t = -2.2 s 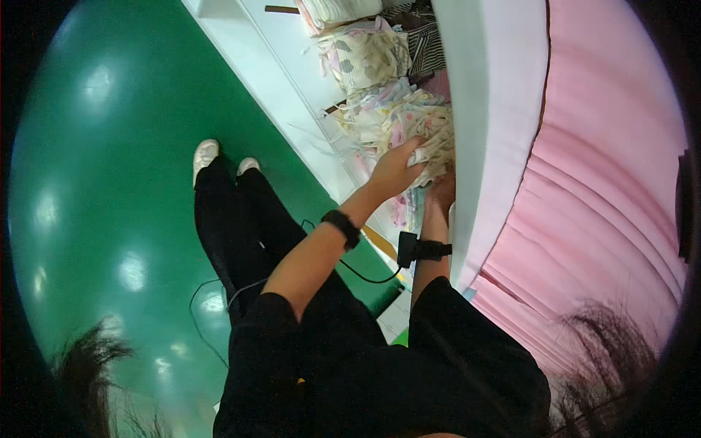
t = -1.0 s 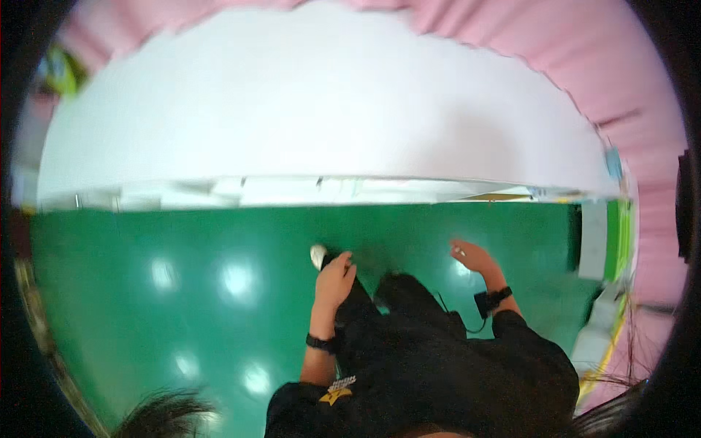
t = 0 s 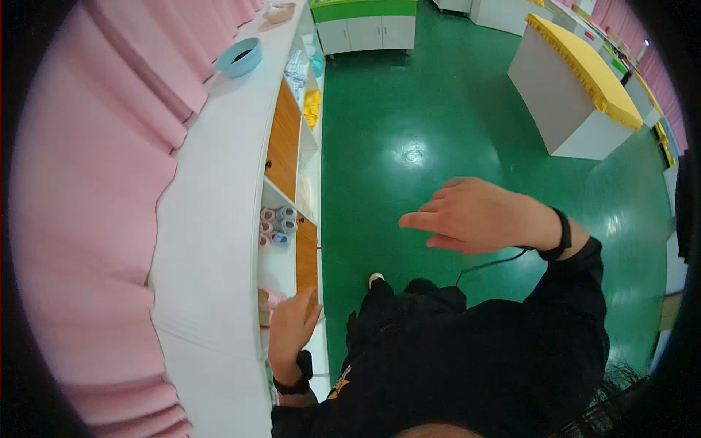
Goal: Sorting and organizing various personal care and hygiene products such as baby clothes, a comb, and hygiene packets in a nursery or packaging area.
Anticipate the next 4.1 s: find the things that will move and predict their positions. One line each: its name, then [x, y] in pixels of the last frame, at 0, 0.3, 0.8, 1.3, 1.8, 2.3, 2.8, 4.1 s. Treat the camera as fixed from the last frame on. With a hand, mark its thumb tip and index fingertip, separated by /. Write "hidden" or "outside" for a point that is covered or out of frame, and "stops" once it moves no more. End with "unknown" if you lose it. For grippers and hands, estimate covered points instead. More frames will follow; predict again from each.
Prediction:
clear and blue plastic wrapper: hidden hidden hidden [283, 9] [283, 9] [281, 10] [281, 6] [298, 10]
left hand: [318, 309]/[310, 291] [319, 159]/[318, 144] [319, 60]/[318, 57] [306, 30]/[304, 32] [289, 20]/[285, 22] [285, 11]/[278, 13] [286, 6]/[277, 6] [301, 13]/[298, 15]
right hand: [434, 248]/[411, 224] [407, 86]/[371, 76] outside [339, 1]/[333, 1] [305, 0]/[300, 1] [285, 12]/[275, 14] [283, 9]/[281, 9] [290, 5]/[287, 7]

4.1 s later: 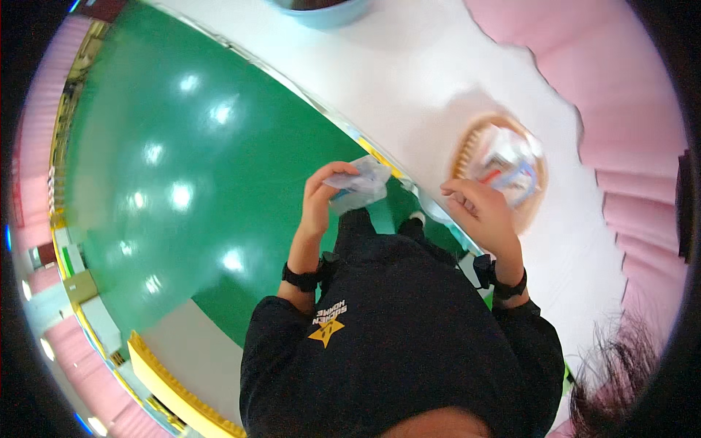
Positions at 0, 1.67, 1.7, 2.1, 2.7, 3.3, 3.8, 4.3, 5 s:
clear and blue plastic wrapper: [359, 184] [123, 86] [122, 85] [106, 87] [100, 64] [93, 60] [97, 41] [97, 35] [100, 25]
left hand: [336, 180]/[353, 175] [124, 91]/[126, 89] [122, 89]/[124, 87] [107, 89]/[108, 90] [100, 66]/[101, 66] [93, 62]/[94, 62] [97, 42]/[98, 41] [96, 36]/[97, 36] [100, 26]/[101, 26]
right hand: [451, 205]/[448, 188] [125, 84]/[128, 83] [123, 82]/[126, 81] [107, 83]/[110, 82] [102, 61]/[105, 60] [95, 58]/[97, 57] [100, 39]/[101, 39] [99, 33]/[100, 33] [102, 23]/[103, 23]

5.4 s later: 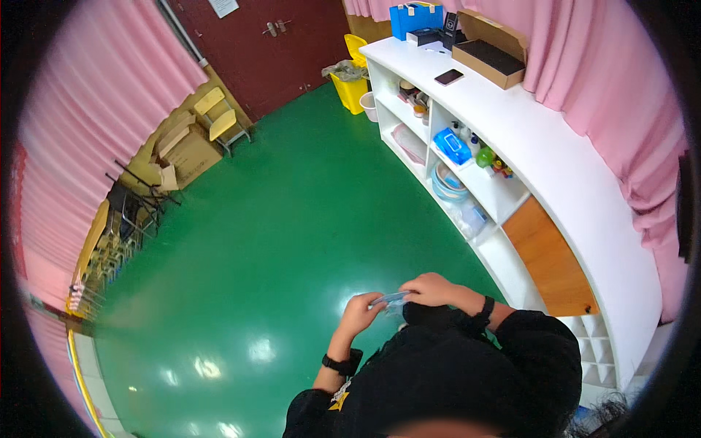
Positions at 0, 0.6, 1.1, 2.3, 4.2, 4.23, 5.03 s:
clear and blue plastic wrapper: [391, 302] [312, 141] [329, 76] hidden hidden hidden hidden
left hand: [385, 305]/[384, 300] [305, 143]/[305, 145] [316, 73]/[318, 76] [333, 67]/[332, 71] [522, 288]/[520, 293] [527, 299]/[525, 304] [571, 437]/outside
right hand: [405, 301]/[402, 296] [320, 135]/[322, 136] [335, 74]/[337, 75] [345, 79]/[348, 83] [418, 380]/[420, 386] [419, 388]/[419, 394] outside

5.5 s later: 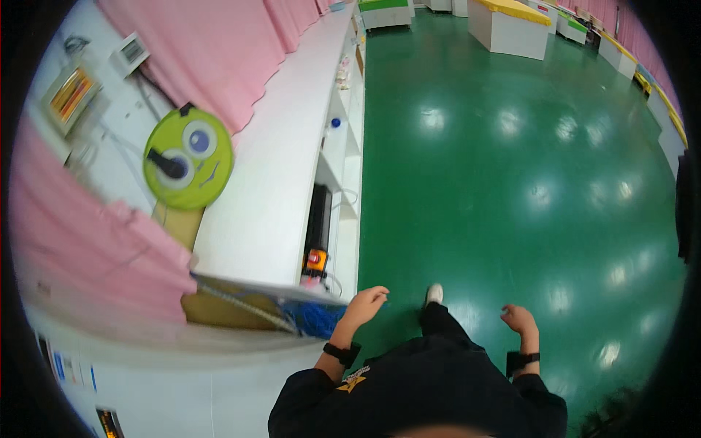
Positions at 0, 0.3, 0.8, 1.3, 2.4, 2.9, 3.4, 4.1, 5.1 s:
left hand: [385, 298]/[385, 292] [396, 205]/[397, 203] [367, 114]/[367, 116] [391, 61]/[391, 64] [373, 20]/[374, 22] [368, 8]/[368, 10] [363, 2]/[363, 3] outside/[349, 0] [351, 1]/[350, 1]
right hand: [501, 317]/[503, 310] [502, 226]/[504, 223] [464, 112]/[464, 112] [468, 68]/[469, 69] [419, 18]/[420, 19] [412, 12]/[414, 13] outside/[384, 0] outside outside

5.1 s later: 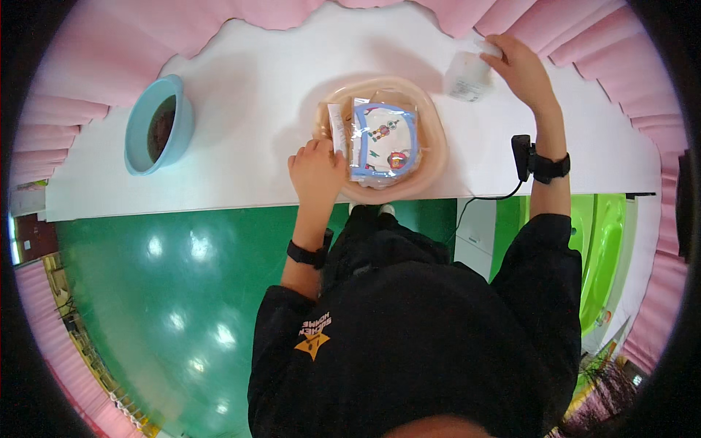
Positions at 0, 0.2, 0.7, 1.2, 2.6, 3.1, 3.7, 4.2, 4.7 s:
white pump bottle: [469, 74] [477, 87] stops
packaged blue-trimmed bib: [383, 140] [383, 140] [383, 140] [387, 145] [290, 150] stops
red and white hygiene packet: hidden hidden hidden hidden [395, 134] [370, 155] [264, 142] [247, 152] [247, 152]
bunch of white hygiene packets: [336, 127] [336, 127] [336, 127] [336, 127] [336, 127] [336, 127] [336, 127] [336, 127] [375, 132]
white cord: hidden hidden hidden hidden [395, 157] [410, 127] [468, 132] [561, 138] [543, 138]
left hand: [336, 154]/[328, 150] [336, 151]/[327, 152] [336, 152]/[319, 131] [347, 168]/[341, 149] [317, 160]/[311, 142] [341, 167]/[346, 163] [257, 177]/[259, 157] [366, 179]/[374, 161] [386, 159]/[383, 129]
right hand: [488, 54]/[490, 41] [493, 72]/[496, 64] [431, 112]/[422, 82] [400, 124]/[394, 104] [417, 138]/[423, 134] [418, 141]/[414, 136] [477, 112]/[471, 108] [614, 113]/[618, 108] [566, 121]/[561, 116]

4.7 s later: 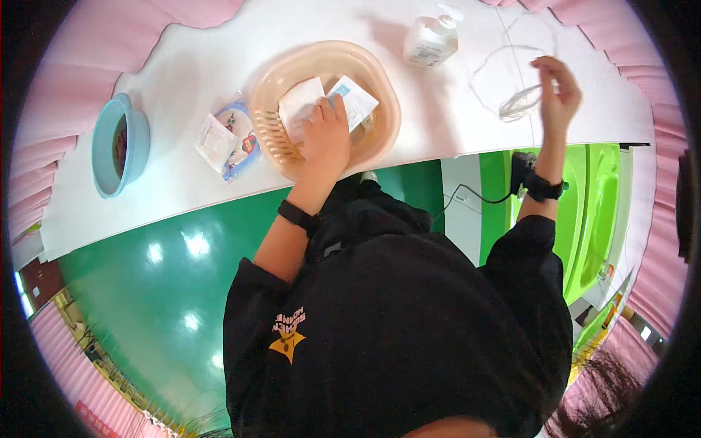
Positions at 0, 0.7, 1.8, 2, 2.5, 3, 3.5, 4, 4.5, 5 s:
bunch of white hygiene packets: [324, 105] [188, 126] [223, 140] stops
white cord: [517, 88] [476, 87] stops
crumpled white tissue: hidden [347, 109] hidden hidden hidden [336, 123] [419, 106] [412, 98] [433, 101] [433, 101]
pink and yellow cloth: [319, 153] [319, 153] [316, 119] [319, 117] [327, 123] [322, 151] [323, 124] [324, 124] [203, 103] [221, 119]
black comb: hidden [350, 102] [350, 102] [350, 102] [350, 102] [350, 102] [350, 102] [350, 102] [334, 120] [336, 129]
left hand: [343, 131]/[334, 100] [194, 140]/[191, 135] [324, 145]/[321, 132] [334, 139]/[327, 131] [325, 133]/[324, 124] [332, 137]/[327, 115] [320, 153]/[320, 146] [310, 145]/[308, 147] [182, 128]/[191, 108] [203, 139]/[207, 141]
right hand: [542, 67]/[535, 61] [396, 114]/[383, 101] [373, 121]/[368, 117] [374, 122]/[370, 117] [370, 110]/[370, 107] [327, 140]/[326, 120] [415, 108]/[423, 103] [413, 107]/[420, 92] [374, 111]/[361, 96] [358, 107]/[352, 100]

